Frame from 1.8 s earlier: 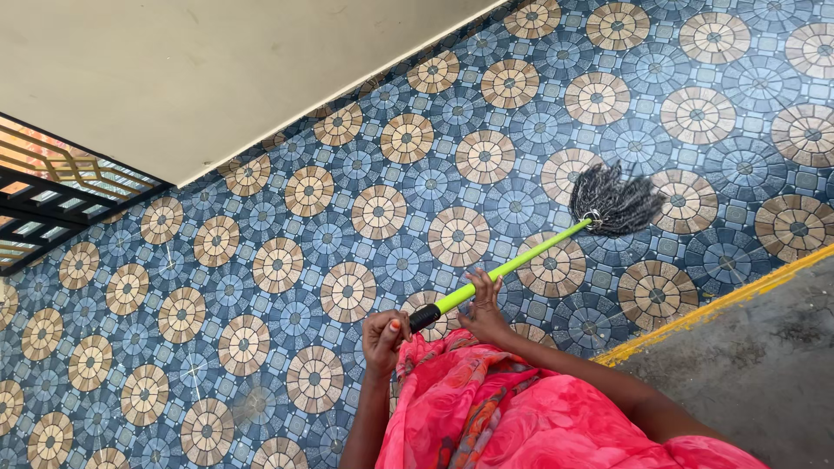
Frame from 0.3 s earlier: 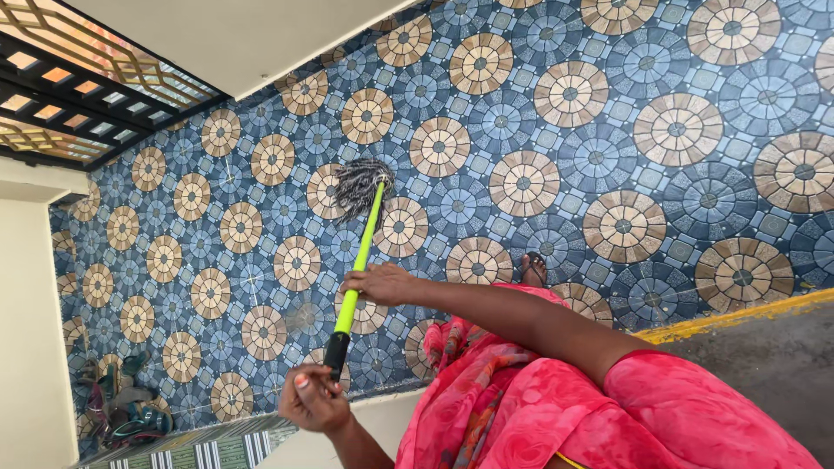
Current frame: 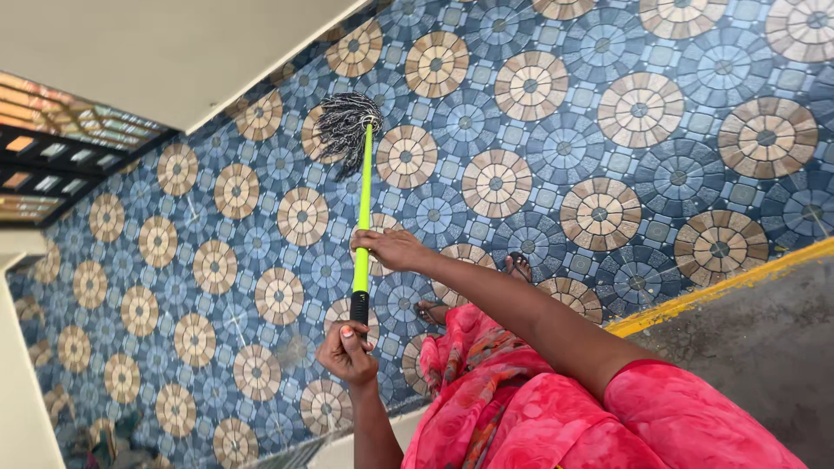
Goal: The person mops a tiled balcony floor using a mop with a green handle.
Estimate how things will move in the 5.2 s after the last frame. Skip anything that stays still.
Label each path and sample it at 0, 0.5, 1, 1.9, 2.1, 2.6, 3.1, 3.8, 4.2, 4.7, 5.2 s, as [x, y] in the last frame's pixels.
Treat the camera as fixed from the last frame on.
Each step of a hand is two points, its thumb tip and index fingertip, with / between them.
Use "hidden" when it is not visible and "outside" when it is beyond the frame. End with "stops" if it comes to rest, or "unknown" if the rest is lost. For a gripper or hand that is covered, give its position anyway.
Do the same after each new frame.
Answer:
string mop with green handle: [365, 208] [480, 117] [541, 225] [319, 113] [239, 85] [172, 50] [249, 104] [214, 292] [172, 278] [80, 152] outside
left hand: [344, 327]/[363, 329] [392, 232]/[408, 246] [371, 254]/[387, 274] [177, 220]/[198, 231] [101, 186]/[129, 194] outside/[14, 95] [98, 71]/[118, 94] [124, 224]/[135, 239] [39, 235]/[61, 246] outside outside
right hand: [365, 251]/[352, 246] [456, 195]/[440, 170] [460, 269]/[473, 238] [295, 202]/[284, 176] [240, 171]/[221, 148] [183, 116]/[165, 87] [255, 138]/[261, 111] [230, 267]/[240, 260] [208, 252]/[220, 252] [125, 178]/[119, 159] [15, 170]/[15, 158]

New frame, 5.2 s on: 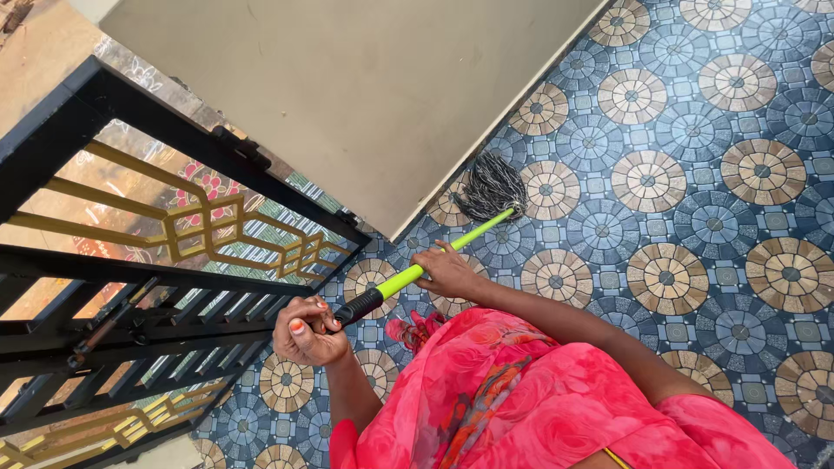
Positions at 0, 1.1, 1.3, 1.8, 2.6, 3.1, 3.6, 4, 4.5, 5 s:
string mop with green handle: [451, 248] outside outside outside outside outside outside outside outside outside
left hand: [296, 317]/[322, 306] [764, 335]/[818, 334] outside outside outside outside outside outside outside outside
right hand: [417, 283]/[416, 268] [803, 332]/[807, 347] [805, 328]/[824, 333] [820, 288]/outside outside [775, 101]/[780, 91] [782, 105]/[786, 93] outside outside outside

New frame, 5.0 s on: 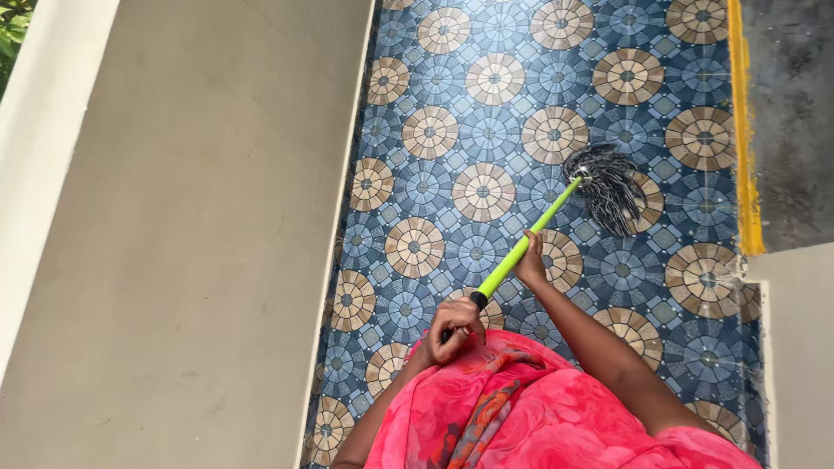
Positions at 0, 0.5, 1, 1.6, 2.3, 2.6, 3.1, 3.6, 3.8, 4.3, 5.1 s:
string mop with green handle: [537, 228] [355, 235] [329, 270] [504, 123] [549, 80] [460, 78] [412, 157] [496, 80] [551, 69] [593, 97] [353, 135]
left hand: [463, 338]/[475, 340] [334, 345]/[345, 341] [175, 454]/[199, 421] [385, 183]/[407, 186] [468, 118]/[491, 138] [428, 144]/[447, 147] [313, 223]/[334, 213] [399, 113]/[421, 117] [446, 80]/[468, 91] [489, 66]/[510, 89] [314, 167]/[342, 170]
right hand: [506, 250]/[525, 220] [377, 270]/[368, 245] [341, 310]/[334, 300] [486, 169]/[479, 145] [512, 135]/[535, 108] [448, 142]/[439, 120] [417, 214]/[403, 202] [488, 129]/[480, 113] [533, 118]/[528, 98] [558, 138]/[561, 125] [361, 202]/[350, 190]

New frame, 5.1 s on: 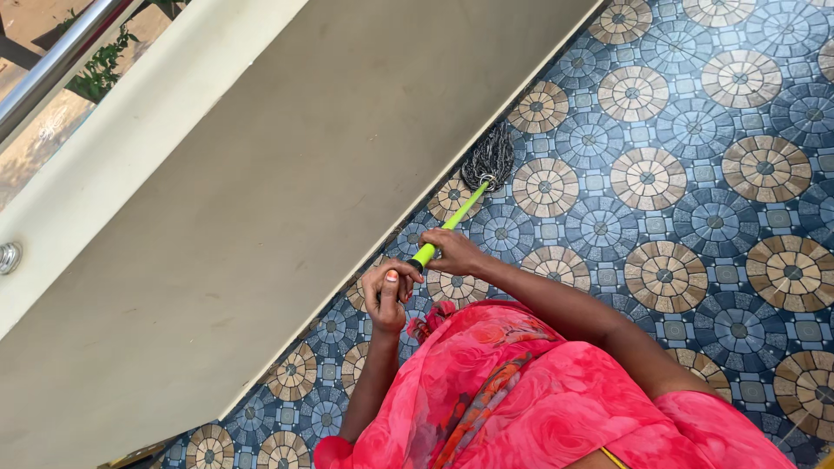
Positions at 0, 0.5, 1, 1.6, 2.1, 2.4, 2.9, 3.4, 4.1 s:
string mop with green handle: [453, 221] [461, 221] [576, 271] [557, 287] [449, 201] [383, 242] [511, 225] [662, 316] [619, 370]
left hand: [392, 271]/[417, 278] [347, 241]/[371, 252] [458, 214]/[466, 239] [444, 242]/[447, 270] [370, 243]/[388, 262] [227, 278]/[274, 275] [382, 219]/[402, 237] [545, 225]/[542, 250] [539, 239]/[529, 267]
right hand: [425, 265]/[423, 247] [421, 247]/[423, 244] [507, 257]/[514, 253] [508, 275]/[542, 257] [426, 233]/[434, 212] [369, 263]/[375, 248] [476, 235]/[486, 229] [600, 291]/[613, 284] [560, 321]/[568, 317]

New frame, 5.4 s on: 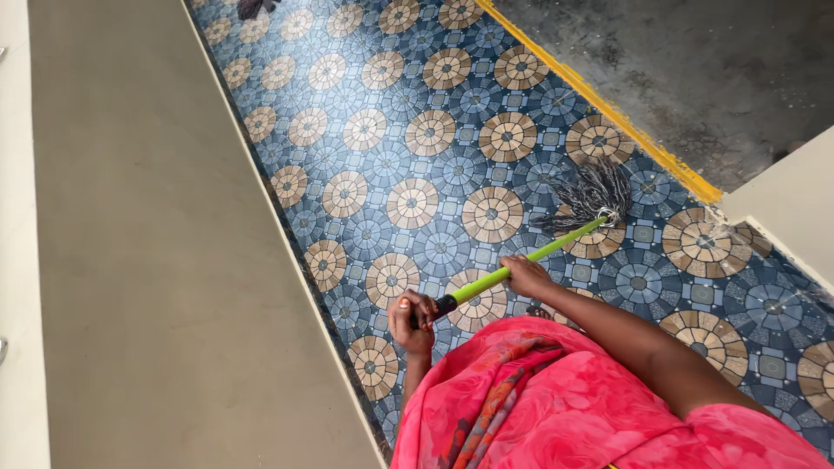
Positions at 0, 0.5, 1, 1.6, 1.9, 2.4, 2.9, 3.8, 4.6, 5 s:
string mop with green handle: [534, 257] [582, 305] [441, 327] [391, 426] [467, 365] [695, 347] [713, 420] outside [529, 410] [670, 400]
left hand: [396, 301]/[419, 311] [420, 309]/[439, 329] outside outside outside [551, 398]/[574, 409] outside outside outside [497, 445]/[520, 457]
right hand: [505, 278]/[505, 271] [526, 316]/[523, 309] [431, 350]/[424, 348] [385, 447]/[382, 432] [456, 379]/[447, 367] [626, 358]/[627, 346] [629, 422]/[626, 411] outside [507, 406]/[501, 395] [608, 399]/[610, 384]

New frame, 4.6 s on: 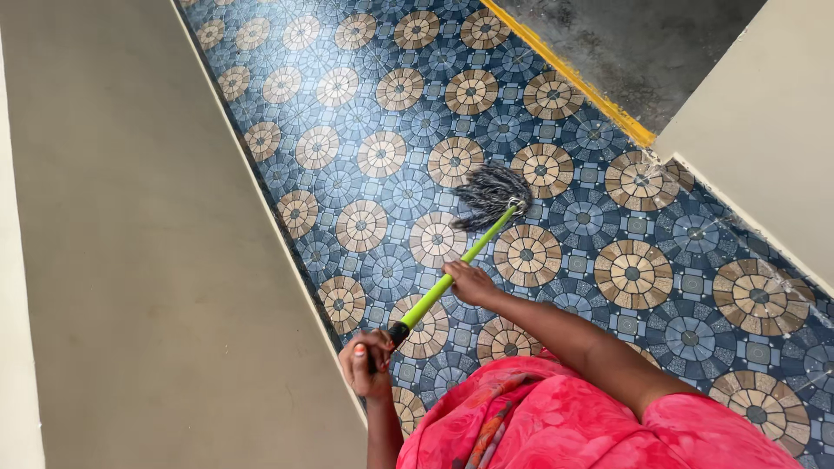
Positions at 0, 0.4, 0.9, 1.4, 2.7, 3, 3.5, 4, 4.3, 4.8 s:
string mop with green handle: [463, 262] [581, 253] [542, 336] [417, 297] [501, 231] [556, 261] [458, 308] [342, 394] [370, 413] [452, 258]
left hand: [356, 349]/[383, 348] [431, 280]/[451, 291] [357, 371]/[383, 382] [312, 463]/[340, 461] [395, 298]/[417, 305] [412, 303]/[435, 315] [329, 468]/[360, 467] outside outside [370, 343]/[400, 339]
right hand: [452, 285]/[447, 275] [540, 277]/[542, 264] [493, 346]/[492, 338] [406, 332]/[403, 323] [487, 255]/[486, 245] [524, 282]/[525, 271] [442, 336]/[437, 327] [365, 414]/[346, 408] [383, 443]/[373, 431] [455, 282]/[447, 266]

